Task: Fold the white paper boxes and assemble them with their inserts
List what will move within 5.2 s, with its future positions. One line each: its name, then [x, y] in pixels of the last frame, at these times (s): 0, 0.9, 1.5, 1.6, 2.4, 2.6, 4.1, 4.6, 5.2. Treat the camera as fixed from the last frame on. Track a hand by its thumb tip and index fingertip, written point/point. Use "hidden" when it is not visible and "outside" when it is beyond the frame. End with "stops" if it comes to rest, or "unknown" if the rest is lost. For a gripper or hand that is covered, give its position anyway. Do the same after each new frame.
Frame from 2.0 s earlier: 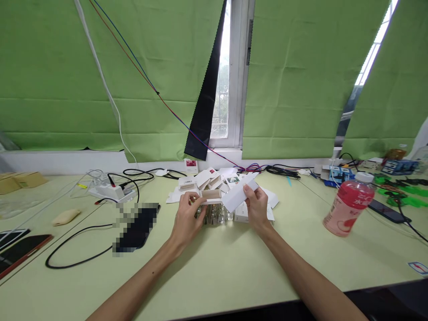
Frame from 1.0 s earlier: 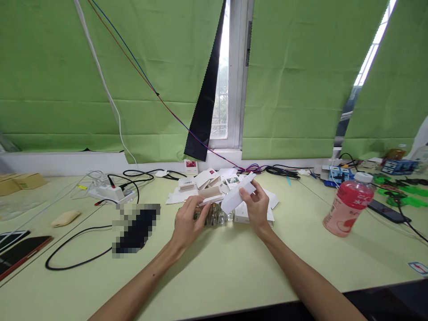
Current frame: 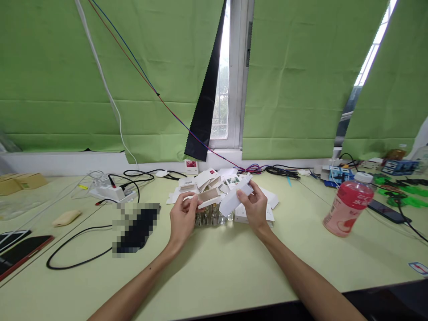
white folded cardboard insert: [207, 198] [207, 198] [207, 202] [207, 201] [202, 187] [203, 186] [201, 195] stops
left hand: [200, 195]/[197, 196] [201, 199]/[196, 197] [197, 199]/[194, 202] [196, 199]/[194, 201] [191, 195]/[187, 198] [191, 196]/[189, 201] [200, 209]/[198, 222] [203, 211]/[200, 223] [210, 211]/[207, 222]
right hand: [238, 190]/[243, 179] [238, 190]/[243, 179] [237, 191]/[242, 180] [238, 191]/[243, 179] [237, 192]/[243, 179] [237, 192]/[243, 180] [246, 185]/[241, 184] [243, 188]/[245, 180] [236, 195]/[247, 180]

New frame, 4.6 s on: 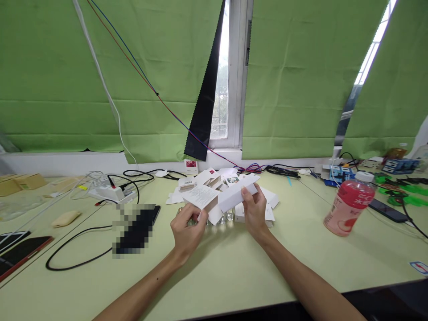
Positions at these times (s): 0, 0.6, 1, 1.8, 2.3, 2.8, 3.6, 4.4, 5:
white paper box with light green picture: [236, 194] [234, 193] [233, 194] [233, 194] [233, 195] [233, 195] [230, 197] stops
left hand: [203, 211]/[200, 223] [209, 211]/[207, 222] [211, 211]/[212, 218] [211, 212]/[214, 215] [211, 209]/[213, 210] [216, 214]/[217, 209] [210, 209]/[215, 195] stops
right hand: [243, 187]/[245, 180] [236, 195]/[247, 180] [232, 200]/[251, 181] [228, 204]/[250, 182] [229, 203]/[250, 182] [229, 202]/[251, 181] [222, 210]/[245, 185] [221, 210]/[244, 187] [220, 212]/[242, 187]

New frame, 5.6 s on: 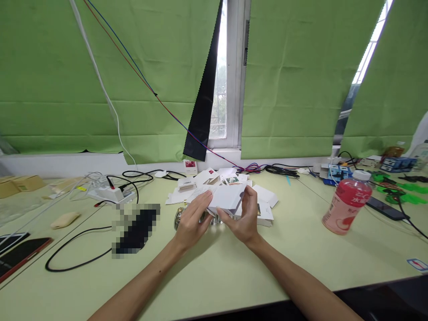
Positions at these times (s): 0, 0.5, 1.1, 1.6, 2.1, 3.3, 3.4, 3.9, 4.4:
right hand: [219, 210]/[240, 186] [218, 211]/[239, 187] [218, 210]/[238, 187] [218, 209]/[236, 187] [218, 210]/[235, 187] [215, 210]/[233, 187] stops

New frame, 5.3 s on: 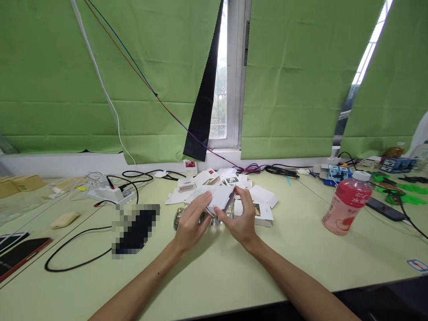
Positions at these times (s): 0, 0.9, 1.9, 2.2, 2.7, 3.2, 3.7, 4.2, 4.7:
left hand: [209, 210]/[214, 197] [210, 211]/[215, 198] [211, 211]/[216, 199] [210, 211]/[215, 199] [210, 214]/[216, 202] [210, 217]/[218, 205] [210, 217]/[217, 203] stops
right hand: [218, 206]/[231, 187] [216, 207]/[228, 188] [214, 207]/[228, 188] [212, 209]/[227, 190] [221, 204]/[226, 192] [222, 205]/[229, 204] stops

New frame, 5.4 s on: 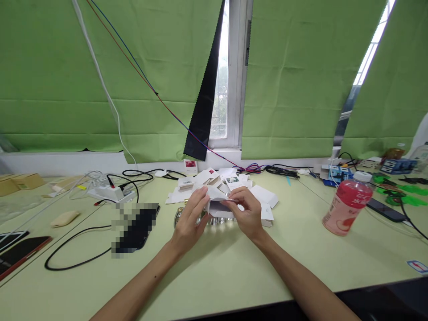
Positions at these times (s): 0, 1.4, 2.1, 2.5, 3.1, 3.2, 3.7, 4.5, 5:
white paper box with light green picture: [217, 202] [214, 207] [213, 208] [218, 209] [234, 210] [236, 208] [257, 202] [255, 207] [261, 206]
left hand: [207, 212]/[211, 198] [222, 222]/[207, 197] [218, 219]/[208, 200] [218, 219]/[221, 207] [220, 224]/[233, 216] [220, 224]/[232, 214] [219, 223]/[227, 223] [219, 225]/[227, 226] [222, 230]/[231, 231]
right hand: [225, 200]/[230, 204] [218, 204]/[225, 207] [224, 200]/[223, 204] [220, 181]/[220, 190] [220, 193]/[223, 187] [225, 189]/[227, 187] [248, 191]/[247, 195] [245, 220]/[234, 191] [236, 206]/[232, 189]

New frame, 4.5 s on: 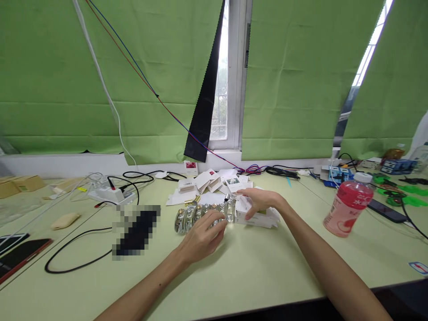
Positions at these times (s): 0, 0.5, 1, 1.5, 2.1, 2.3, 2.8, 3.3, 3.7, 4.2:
white paper box with dark green flower picture: [233, 182] [233, 182] [233, 182] [233, 180] [230, 167] hidden [226, 186] [225, 192] [228, 192] hidden
left hand: [221, 226]/[229, 228] [224, 232]/[233, 233] [226, 236]/[233, 239] [226, 237]/[232, 241] [220, 225]/[225, 212] [209, 217]/[209, 198] [210, 216]/[212, 198] [208, 213]/[206, 194] [211, 215]/[205, 192] [212, 213]/[203, 190]
right hand: [246, 221]/[235, 193] [237, 207]/[233, 191] [228, 193]/[235, 181] [231, 191]/[238, 182] [222, 185]/[232, 165] [217, 197]/[226, 174] [219, 211]/[227, 184] [229, 203]/[223, 190] [231, 203]/[224, 191] [233, 194]/[223, 189]

